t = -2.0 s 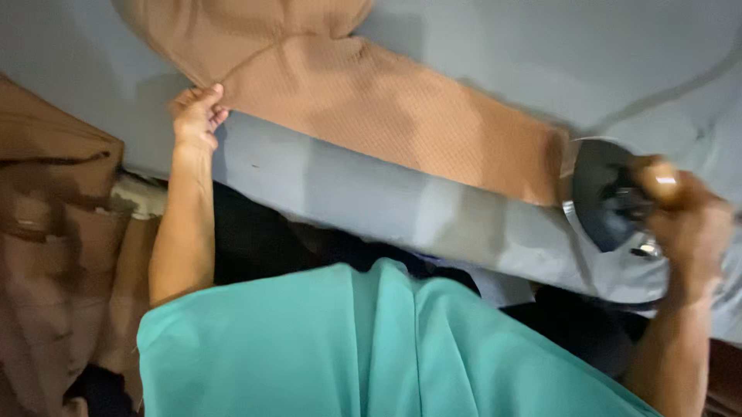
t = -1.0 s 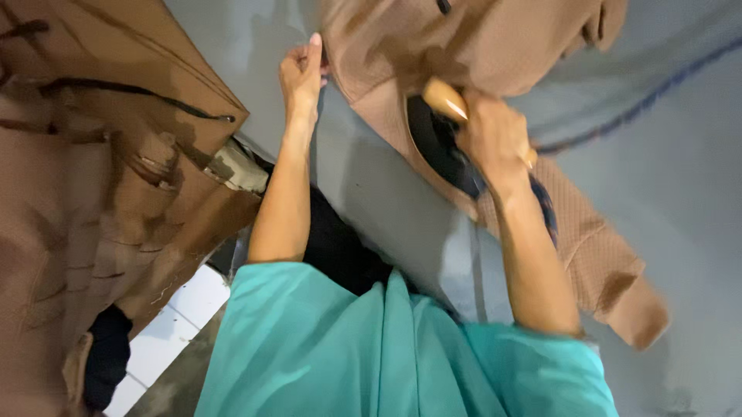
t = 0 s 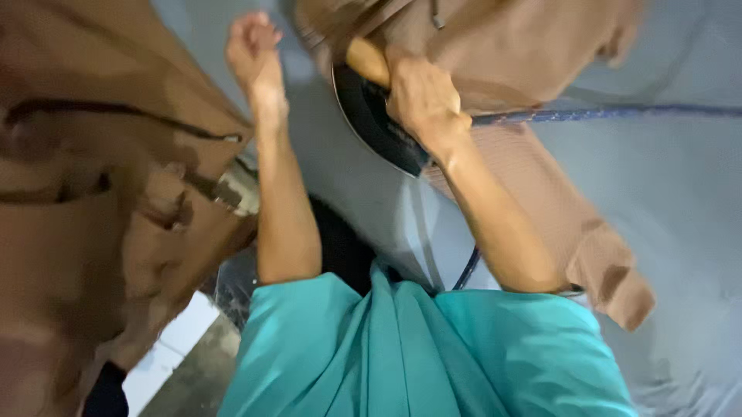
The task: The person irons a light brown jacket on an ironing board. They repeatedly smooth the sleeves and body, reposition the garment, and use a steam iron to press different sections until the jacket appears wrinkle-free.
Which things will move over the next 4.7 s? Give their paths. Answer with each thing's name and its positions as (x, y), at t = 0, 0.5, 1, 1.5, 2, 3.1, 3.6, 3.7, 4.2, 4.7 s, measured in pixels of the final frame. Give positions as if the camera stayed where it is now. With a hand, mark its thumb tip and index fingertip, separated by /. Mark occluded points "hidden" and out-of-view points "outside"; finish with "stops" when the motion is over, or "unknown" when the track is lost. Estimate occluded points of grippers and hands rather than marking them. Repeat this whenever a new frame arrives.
light brown hooded jacket: (499, 52) (461, 74) (470, 63) (412, 73) (466, 13) (430, 200) (396, 158) (420, 157) (476, 207) (451, 205)
steam iron with wooden handle: (377, 110) (549, 176) (518, 163) (487, 149) (622, 302) (658, 339) stops
left hand: (262, 19)/(264, 16) (358, 42)/(353, 27) (448, 78)/(472, 56) (329, 31)/outside outside (257, 364)/(238, 356) (424, 283)/(434, 261) (436, 289)/(444, 275) (398, 274)/(423, 263) (412, 257)/(399, 245)
right hand: (411, 82)/(410, 73) (579, 161)/(584, 144) (550, 159)/(555, 144) (514, 126)/(521, 103) (649, 297)/(659, 286) (611, 112)/(631, 101) (486, 59)/(468, 46) (612, 129)/(616, 110) (558, 406)/(570, 398) (540, 299)/(547, 296)

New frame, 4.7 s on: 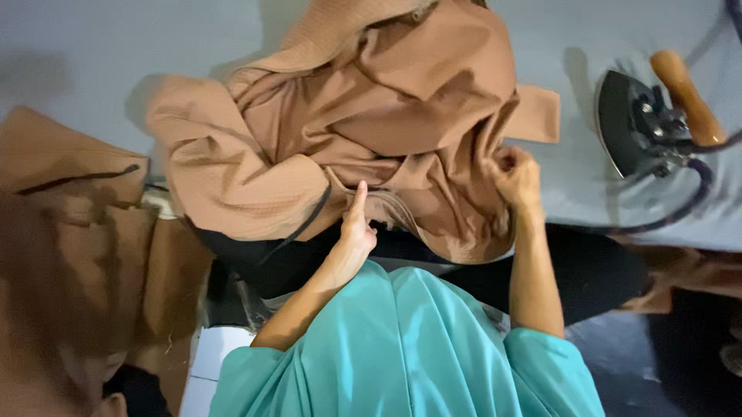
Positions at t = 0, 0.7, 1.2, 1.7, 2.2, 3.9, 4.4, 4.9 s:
light brown hooded jacket: (371, 133) (391, 166) (372, 139) (348, 106) (358, 96) (396, 113) (376, 99) (394, 87)
left hand: (363, 192)/(362, 196) (307, 210)/(324, 203) unknown
right hand: (492, 159)/(503, 154) (677, 258)/(679, 236) unknown

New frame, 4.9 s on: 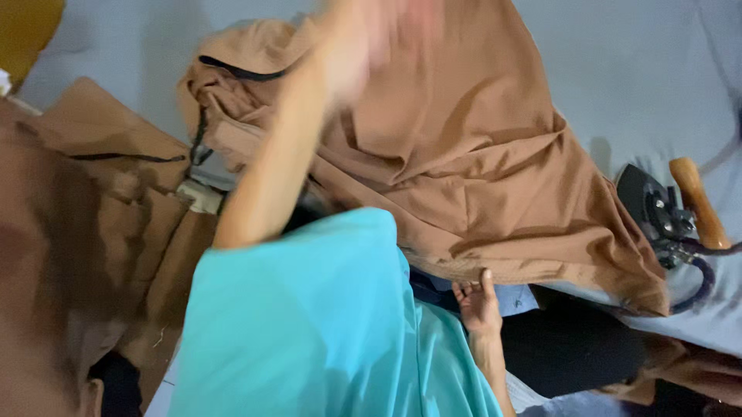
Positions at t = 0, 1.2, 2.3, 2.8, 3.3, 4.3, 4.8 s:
light brown hooded jacket: (429, 139) (416, 155) (415, 2) (387, 66) (398, 70) (396, 104) (397, 120)
steam iron with wooden handle: (663, 211) (663, 211) (663, 211) (663, 211) (663, 211) (663, 211) (641, 228)
left hand: (382, 11)/(400, 25) (276, 199)/(266, 190) unknown
right hand: (490, 275)/(481, 267) (530, 275)/(532, 275) outside (533, 209)/(533, 221) (570, 117)/(579, 80) (587, 270)/(576, 240) (664, 221)/(658, 204)

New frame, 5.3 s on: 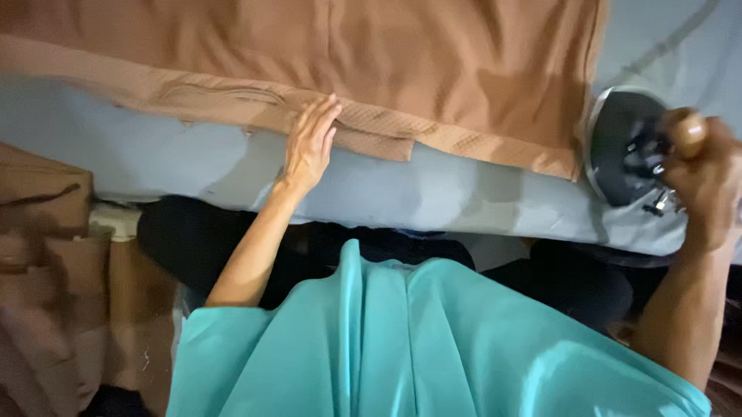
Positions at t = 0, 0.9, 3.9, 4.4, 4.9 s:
steam iron with wooden handle: (638, 145) (426, 145) (164, 84) (363, 147) (642, 173)
left hand: (336, 131)/(339, 110) (276, 114)/(256, 92) unknown
right hand: (669, 145)/(673, 137) (438, 124)/(436, 115) (234, 50)/(220, 34) (410, 144)/(406, 121) (636, 144)/(649, 133)

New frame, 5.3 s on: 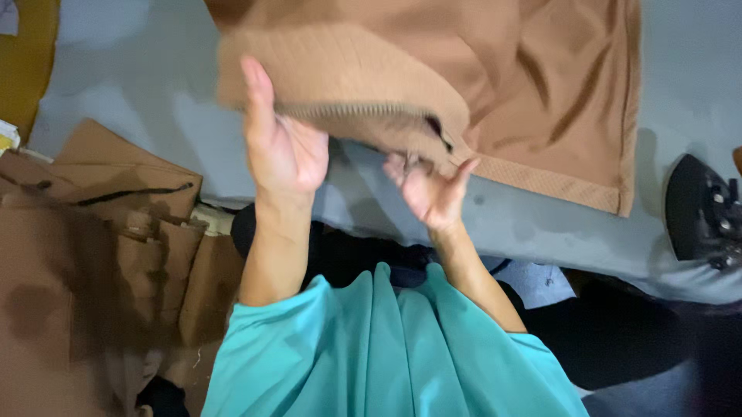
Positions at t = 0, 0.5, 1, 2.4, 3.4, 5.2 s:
light brown hooded jacket: (446, 87) (516, 130) (419, 143) (435, 65) (459, 93) (416, 76)
steam iron with wooden handle: (707, 211) (707, 211) (707, 211) (707, 211) (684, 191) (361, 146)
left hand: (254, 81)/(281, 48) (360, 160)/(371, 151) (193, 189)/(199, 167) (197, 42)/(175, 63) (245, 126)/(243, 134) (251, 122)/(247, 131)
right hand: (475, 160)/(424, 137) (637, 316)/(686, 304) (579, 279)/(568, 271) outside (694, 198)/(705, 193) (377, 128)/(355, 107)

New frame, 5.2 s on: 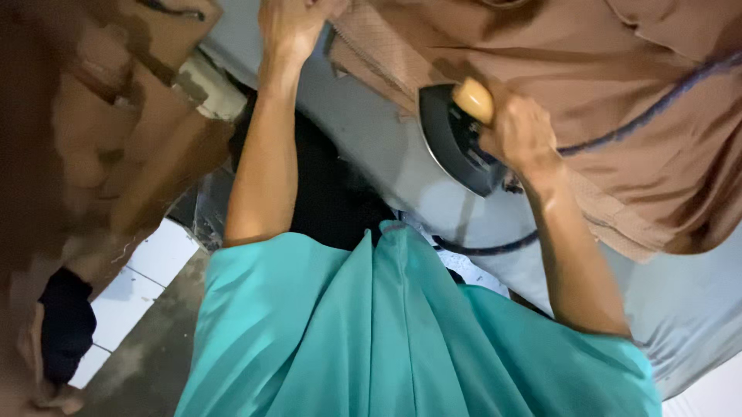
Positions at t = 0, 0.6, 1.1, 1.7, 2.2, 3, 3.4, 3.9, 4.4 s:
light brown hooded jacket: (556, 81) (542, 106) (592, 63) (675, 65) (544, 146) (547, 253) (492, 253) (489, 251) (500, 270)
steam iron with wooden handle: (464, 137) (559, 216) (639, 299) (703, 325) stops
left hand: outside outside/(282, 5) outside outside (210, 302)/(217, 270) (246, 216)/(226, 194) (288, 242)/(272, 199) (200, 204)/(186, 210) (259, 179)/(231, 174)
right hand: (492, 125)/(486, 82) (580, 213)/(584, 199) (667, 291)/(691, 278) (657, 296)/(670, 286) (658, 132)/(689, 110) unknown

